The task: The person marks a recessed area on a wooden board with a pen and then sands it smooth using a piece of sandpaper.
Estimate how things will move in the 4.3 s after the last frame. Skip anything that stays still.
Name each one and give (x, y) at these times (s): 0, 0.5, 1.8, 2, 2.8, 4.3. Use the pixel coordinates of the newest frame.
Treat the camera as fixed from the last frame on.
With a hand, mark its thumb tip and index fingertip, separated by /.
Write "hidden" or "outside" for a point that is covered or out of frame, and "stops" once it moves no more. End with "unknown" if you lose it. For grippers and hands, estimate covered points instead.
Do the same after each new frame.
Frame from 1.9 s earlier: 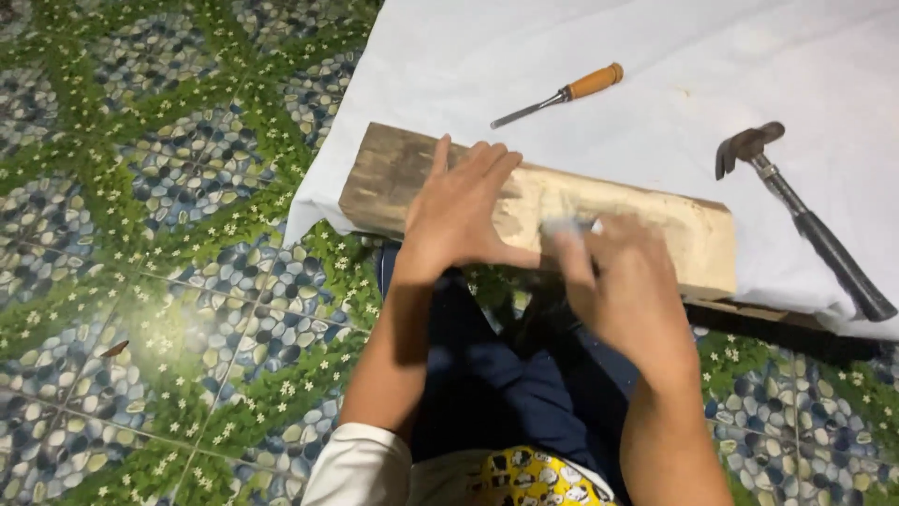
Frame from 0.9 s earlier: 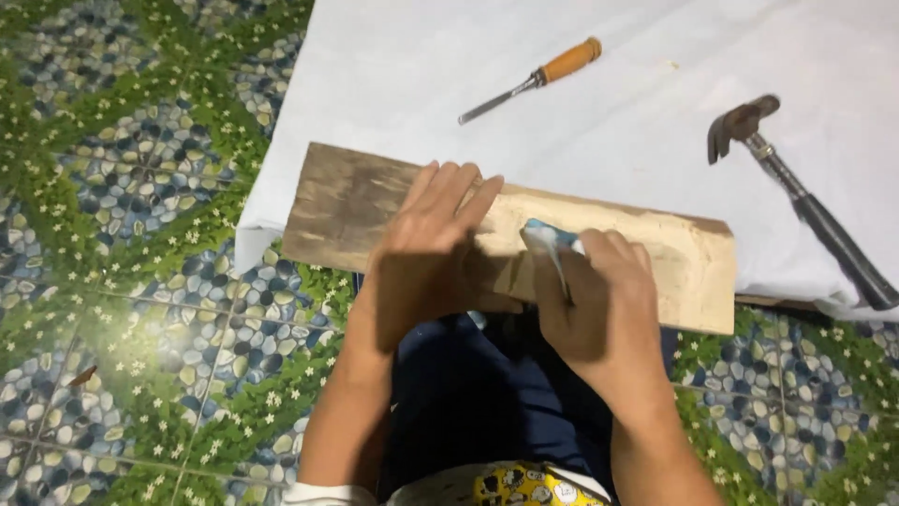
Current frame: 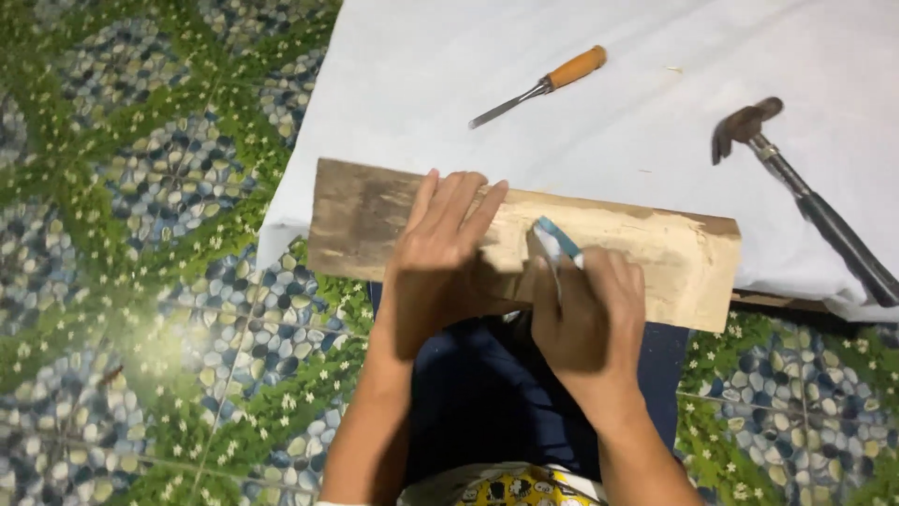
wooden board with carved recess: (523, 249) (520, 237) (511, 255) (514, 256) (511, 269) (509, 266)
folded blue and white sandpaper: (556, 243) (556, 228) (556, 241) (542, 293) (543, 261) (545, 290)
left hand: (512, 259)/(507, 185) (503, 278)/(503, 182) (532, 320)/(474, 193) (517, 332)/(479, 197) (482, 312)/(480, 207) (482, 321)/(480, 203)
right hand: (537, 262)/(552, 274) (533, 233)/(560, 276) (555, 267)/(574, 258) (534, 285)/(546, 302) (527, 269)/(544, 286) (543, 309)/(547, 309)

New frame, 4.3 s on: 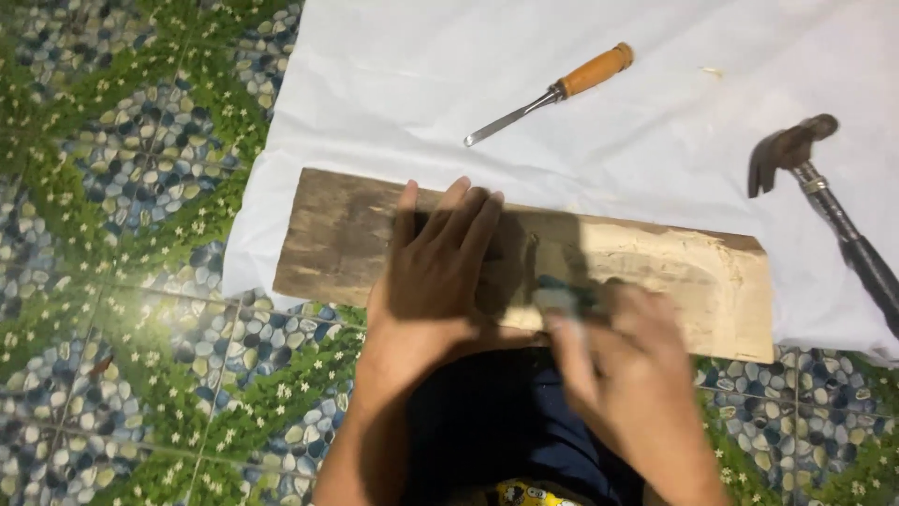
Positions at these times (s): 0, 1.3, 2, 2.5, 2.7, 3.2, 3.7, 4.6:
wooden board with carved recess: (525, 267) (525, 259) (516, 256) (516, 239) (520, 243) (503, 243) (510, 240) (510, 239)
folded blue and white sandpaper: (565, 299) (661, 347) (714, 348) (736, 330) (725, 320) (749, 313) (749, 305) (779, 339)
left hand: (493, 321)/(497, 199) (546, 338)/(499, 196) (540, 343)/(507, 189) (551, 326)/(518, 185) (559, 326)/(518, 180) (606, 321)/(558, 182) (614, 315)/(564, 178) (612, 320)/(565, 175)
right hand: (561, 321)/(565, 319) (651, 371)/(649, 333) (704, 369)/(703, 345) (730, 341)/(723, 348) (717, 337)/(712, 322) (736, 334)/(735, 307) (742, 318)/(732, 306) (772, 350)/(760, 349)

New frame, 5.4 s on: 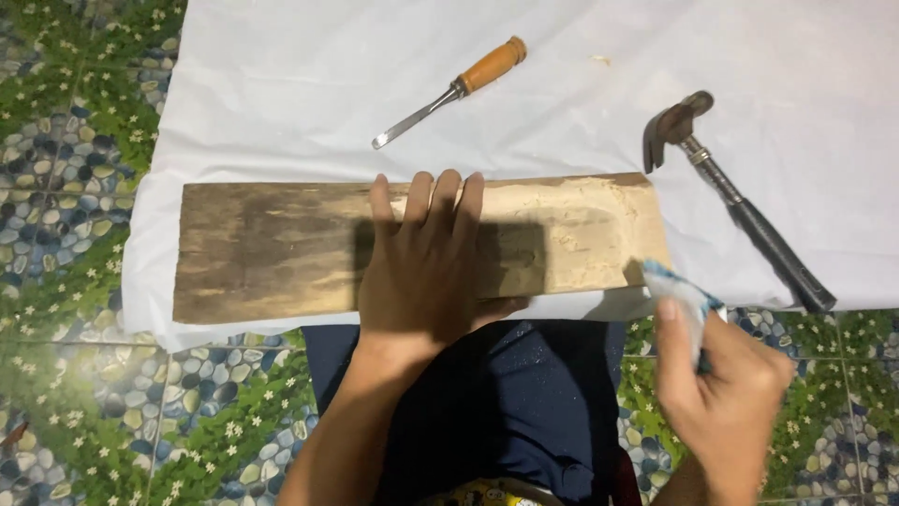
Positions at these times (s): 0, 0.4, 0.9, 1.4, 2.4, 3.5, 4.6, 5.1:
wooden board with carved recess: (424, 245) (425, 249) (427, 251) (438, 259) (431, 254) (435, 249) (431, 254) (427, 246)
folded blue and white sandpaper: (680, 295) (656, 295) (654, 281) (651, 258) (657, 222) (630, 198) (534, 203) (515, 204)
left hand: (528, 304)/(469, 174) (524, 311)/(467, 179) (533, 304)/(475, 180) (526, 297)/(489, 187) (548, 291)/(483, 178) (537, 308)/(479, 174) (540, 288)/(486, 190) (512, 293)/(397, 180)
right hand: (671, 305)/(657, 326) (652, 309)/(650, 314) (647, 300)/(643, 302) (638, 267)/(643, 256) (640, 230)/(636, 223) (625, 227)/(630, 214) (556, 222)/(534, 194) (558, 220)/(525, 198)

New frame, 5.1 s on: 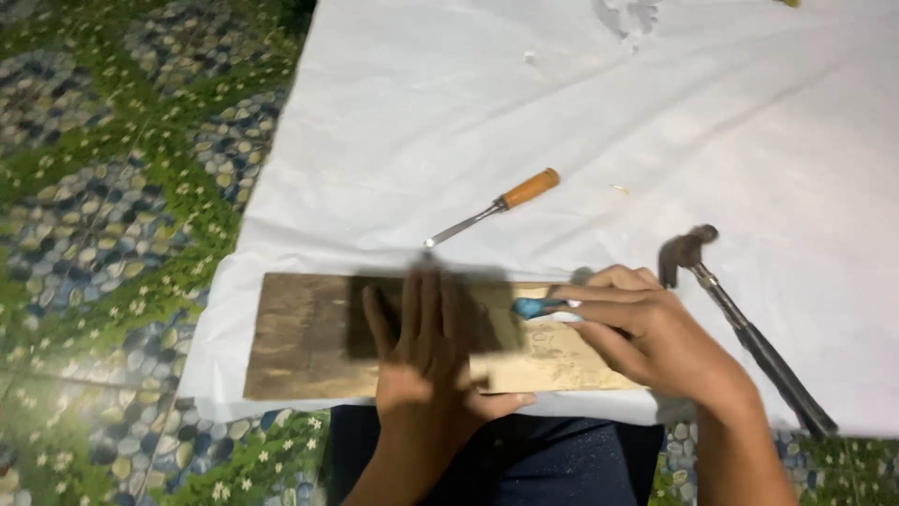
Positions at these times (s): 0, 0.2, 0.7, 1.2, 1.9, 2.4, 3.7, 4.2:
wooden board with carved recess: (464, 337) (472, 344) (479, 341) stops
folded blue and white sandpaper: (544, 309) (509, 312) (516, 312) (519, 346) (512, 328) (518, 322) (520, 336) (523, 350)
left hand: (532, 389)/(450, 279) (517, 394)/(460, 287) (507, 378)/(468, 281) (526, 396)/(464, 283) (523, 380)/(464, 281) (480, 336)/(462, 276) (479, 341)/(462, 277) (473, 331)/(463, 277)
right hand: (580, 330)/(553, 306) (535, 334)/(509, 307) (512, 336)/(504, 319) (514, 363)/(528, 391) (505, 349)/(517, 366) (508, 346)/(509, 342) (514, 353)/(504, 335) (513, 373)/(504, 362)

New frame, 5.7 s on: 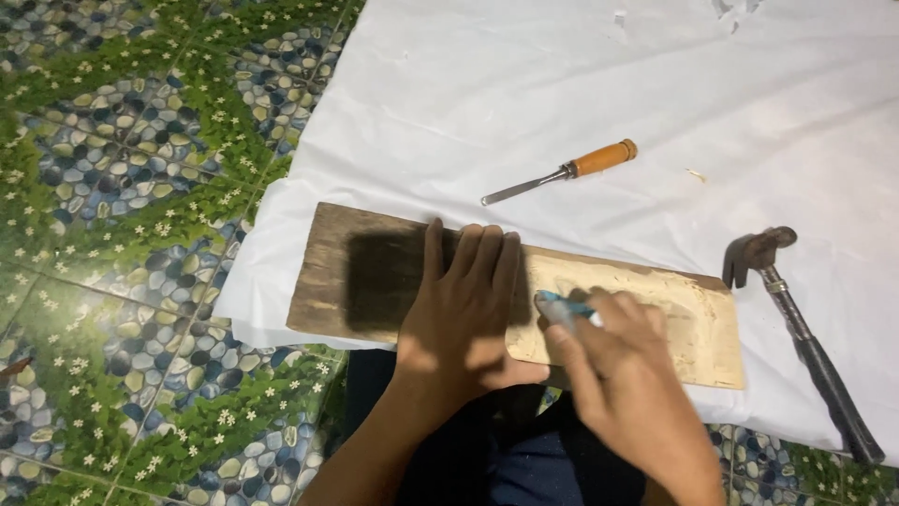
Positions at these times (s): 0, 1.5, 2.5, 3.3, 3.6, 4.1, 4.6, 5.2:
wooden board with carved recess: (515, 299) (516, 297) (518, 301) (515, 297) (523, 297) (534, 291) (525, 298) (526, 295)
folded blue and white sandpaper: (562, 311) (566, 289) (581, 292) (571, 328) (573, 347) (577, 298) (586, 351) (590, 361)
left hand: (515, 305)/(509, 239) (510, 325)/(513, 234) (574, 370)/(516, 241) (523, 371)/(503, 236) (518, 302)/(513, 234) (560, 369)/(516, 228) (574, 370)/(515, 234) (521, 290)/(518, 231)
right hand: (553, 334)/(539, 318) (552, 312)/(538, 303) (575, 312)/(566, 291) (578, 360)/(578, 385) (564, 370)/(554, 368) (559, 320)/(551, 294) (582, 374)/(561, 359) (590, 389)/(576, 376)

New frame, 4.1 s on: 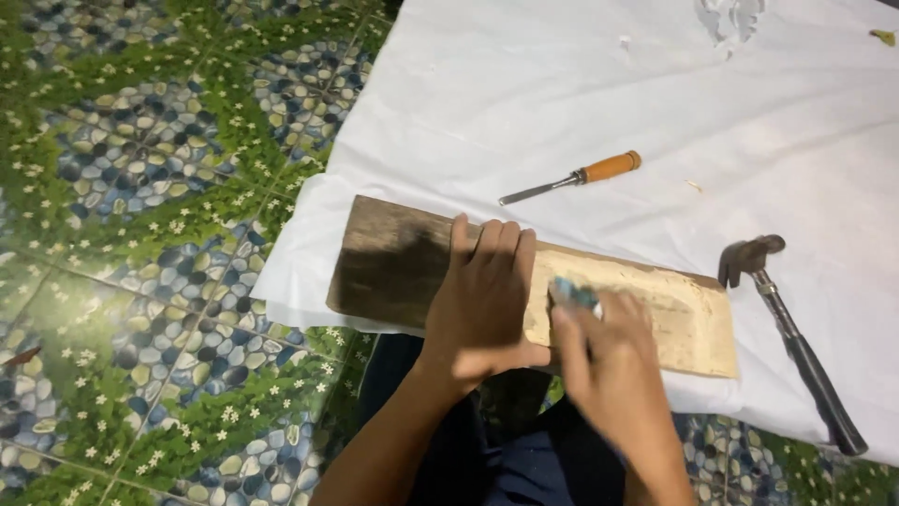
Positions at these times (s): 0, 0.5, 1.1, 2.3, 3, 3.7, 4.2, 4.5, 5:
wooden board with carved recess: (534, 292) (527, 296) (527, 295) (528, 295) (523, 298) (525, 298) (517, 300) (517, 300) (522, 295)
folded blue and white sandpaper: (573, 297) (581, 344) (585, 354) (591, 340) (572, 324) (576, 323) (570, 337) (574, 343) (575, 319)
left hand: (556, 366)/(519, 233) (570, 362)/(518, 238) (521, 292)/(521, 236) (569, 361)/(521, 236) (514, 300)/(521, 239) (519, 300)/(522, 242) (504, 359)/(515, 244) (516, 300)/(516, 243) (532, 325)/(518, 235)
right hand: (557, 315)/(550, 294) (577, 364)/(558, 352) (585, 379)/(571, 369) (581, 364)/(572, 323) (550, 343)/(564, 298) (558, 340)/(571, 298) (552, 349)/(565, 309) (554, 358)/(565, 319) (553, 339)/(562, 292)

